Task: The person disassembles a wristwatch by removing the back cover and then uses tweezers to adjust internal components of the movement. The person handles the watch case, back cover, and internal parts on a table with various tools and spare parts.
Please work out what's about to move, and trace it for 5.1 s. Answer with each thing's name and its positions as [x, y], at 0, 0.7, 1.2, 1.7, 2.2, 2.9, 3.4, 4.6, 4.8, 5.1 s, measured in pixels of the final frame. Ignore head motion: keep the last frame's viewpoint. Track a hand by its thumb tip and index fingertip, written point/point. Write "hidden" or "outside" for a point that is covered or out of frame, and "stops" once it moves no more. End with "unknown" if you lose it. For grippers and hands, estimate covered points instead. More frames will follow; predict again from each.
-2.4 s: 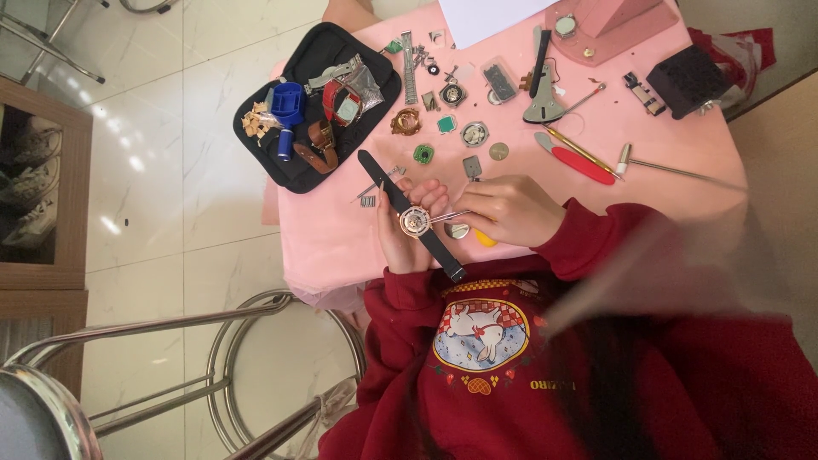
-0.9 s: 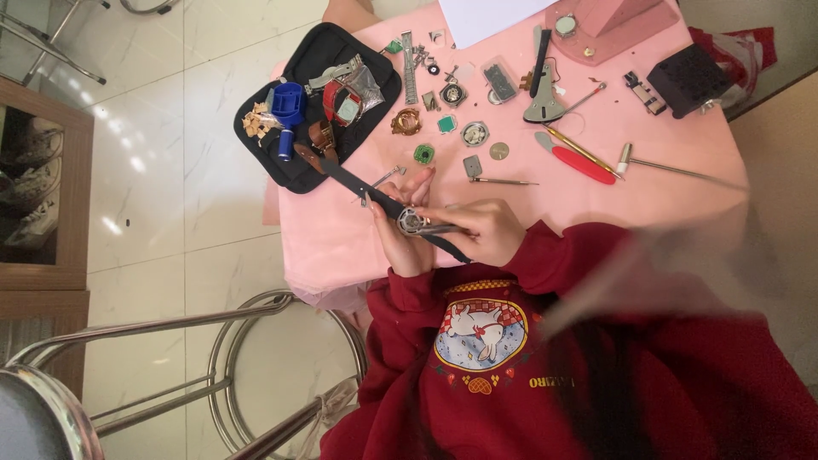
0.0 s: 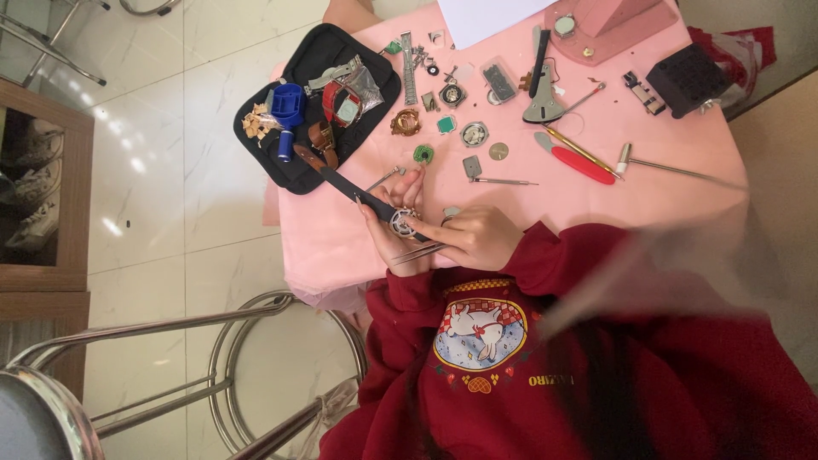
metal tweezers: [419, 253] [445, 230] [430, 234] [433, 229] [419, 229] [439, 220] [448, 223] stops
left hand: [359, 207]/[386, 192] [363, 204]/[394, 198] [375, 204]/[404, 197] [371, 219]/[395, 206] [371, 228]/[389, 212] [363, 223]/[388, 210] [368, 220]/[395, 209] [366, 216]/[391, 201] stops
right hand: [430, 244]/[409, 226] [434, 233]/[424, 215] [431, 226]/[426, 219] [433, 225]/[429, 216] [427, 230]/[422, 221] [439, 218]/[441, 217] [454, 221]/[458, 221] stops

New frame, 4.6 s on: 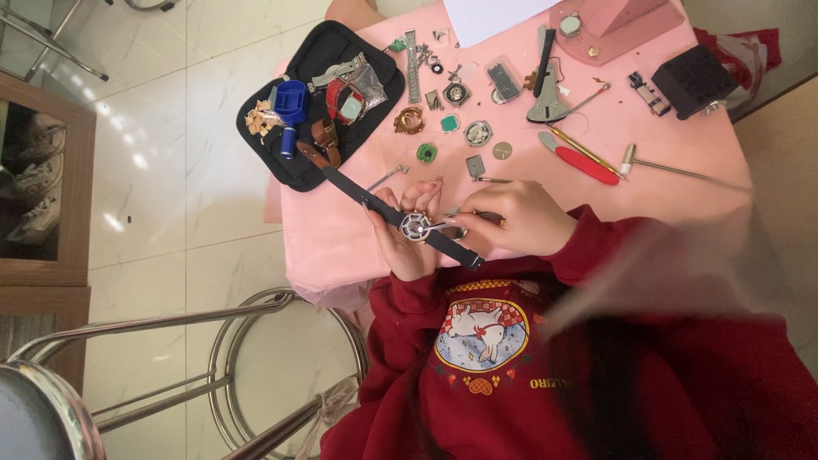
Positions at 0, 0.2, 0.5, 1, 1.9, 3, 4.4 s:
metal tweezers: [450, 225] [450, 225] [450, 225] [450, 224] [443, 201] [441, 222] [430, 216]
right hand: [456, 215]/[462, 216] [457, 216]/[463, 219] [452, 220]/[463, 220] [451, 220]/[464, 222] [462, 198]/[459, 199] [432, 223]/[427, 214] [417, 220]/[423, 204]

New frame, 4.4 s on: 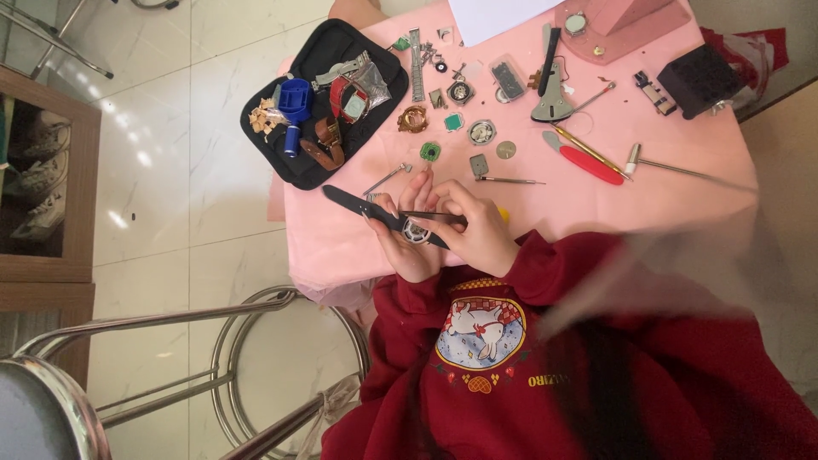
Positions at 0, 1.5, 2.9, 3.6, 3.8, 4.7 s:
metal tweezers: [432, 216] [453, 228] stops
right hand: [419, 220]/[426, 204] [452, 223]/[462, 225] stops

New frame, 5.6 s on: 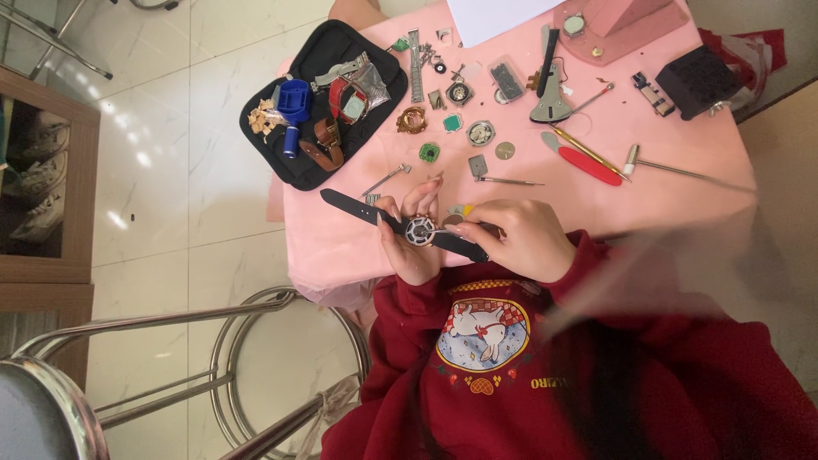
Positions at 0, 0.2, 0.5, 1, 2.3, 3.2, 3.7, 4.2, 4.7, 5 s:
wristwatch with black strap: [419, 230] [419, 231] [419, 230] [418, 231] [421, 235] [432, 229] [443, 215] stops
metal tweezers: [454, 231] [454, 231] [453, 231] [450, 232] [452, 221] [451, 218] [472, 204] [476, 213] stops
left hand: [377, 225]/[394, 216] [377, 225]/[395, 215] [422, 232]/[393, 214] [423, 241]/[392, 218] [407, 245]/[389, 226] [420, 234]/[411, 210] [420, 212]/[443, 194] [410, 209]/[441, 196] stops
right hand: [455, 223]/[466, 232] [456, 221]/[468, 232] [458, 224]/[466, 233] [453, 225]/[463, 230] [432, 238]/[451, 221] [438, 224]/[442, 223] [446, 200]/[451, 219] [452, 222]/[445, 216] stops

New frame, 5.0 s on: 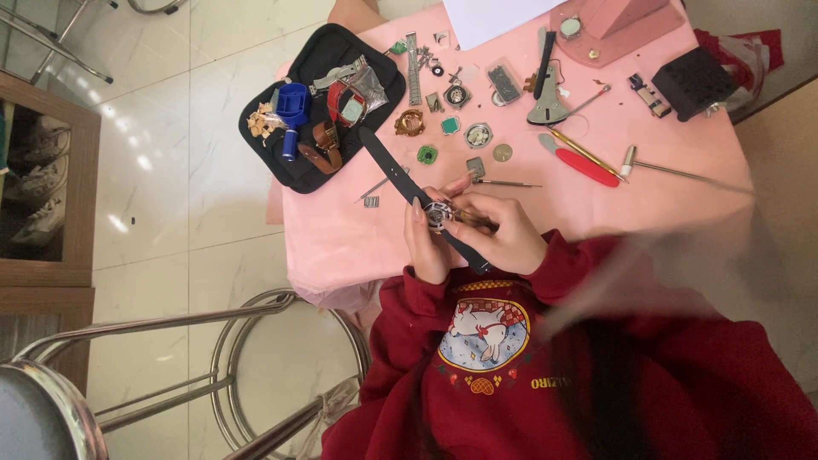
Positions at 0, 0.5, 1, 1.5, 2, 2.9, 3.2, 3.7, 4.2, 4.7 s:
wristwatch with black strap: [438, 216] [440, 217] [442, 218] [445, 220] [446, 220] [456, 220] [459, 220] [462, 222] [469, 218] [469, 219]
metal tweezers: [472, 217] [472, 216] [467, 212] [466, 214] [464, 214] [491, 196] [493, 203] [495, 203] stops
left hand: [413, 210]/[442, 201] [413, 209]/[444, 199] [421, 214]/[450, 192] [418, 217]/[448, 203] [431, 213]/[455, 197] [465, 220]/[457, 187] [463, 217]/[459, 185] [462, 218]/[459, 185] [469, 215]/[463, 179] [464, 213]/[463, 176]
right hand: [451, 225]/[443, 214] [449, 220]/[442, 215] [448, 213]/[445, 211] [444, 210]/[450, 214] [450, 213]/[465, 220] [460, 185]/[483, 230] [460, 190]/[477, 231] [456, 187]/[479, 228] [472, 187]/[496, 226] [474, 192]/[492, 228]

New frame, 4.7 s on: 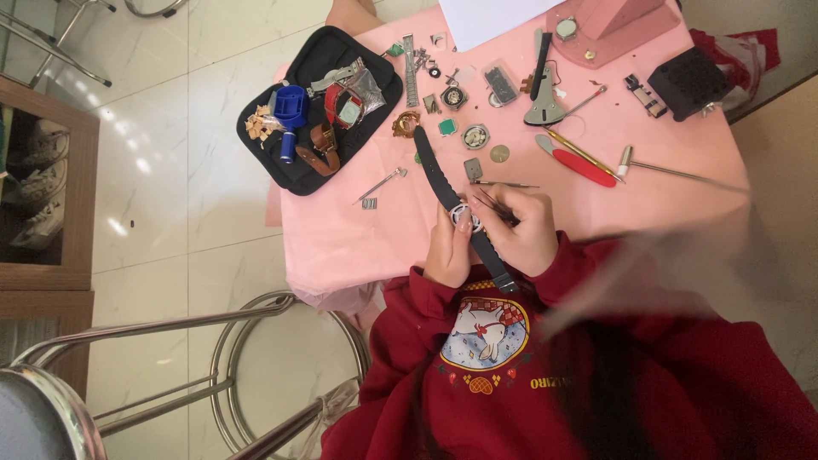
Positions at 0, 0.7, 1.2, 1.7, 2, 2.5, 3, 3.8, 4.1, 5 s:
left hand: [461, 213]/[460, 176] [461, 213]/[459, 175] [452, 219]/[460, 184] [449, 218]/[457, 179] [453, 214]/[453, 179] [458, 215]/[458, 189] [436, 214]/[448, 191] [437, 212]/[453, 215] stops
right hand: [471, 191]/[489, 227] [473, 197]/[487, 223] [468, 185]/[489, 222] [473, 189]/[492, 221] [467, 196]/[485, 223] [470, 190]/[485, 219] [466, 205]/[473, 220] [471, 224]/[461, 210] stops

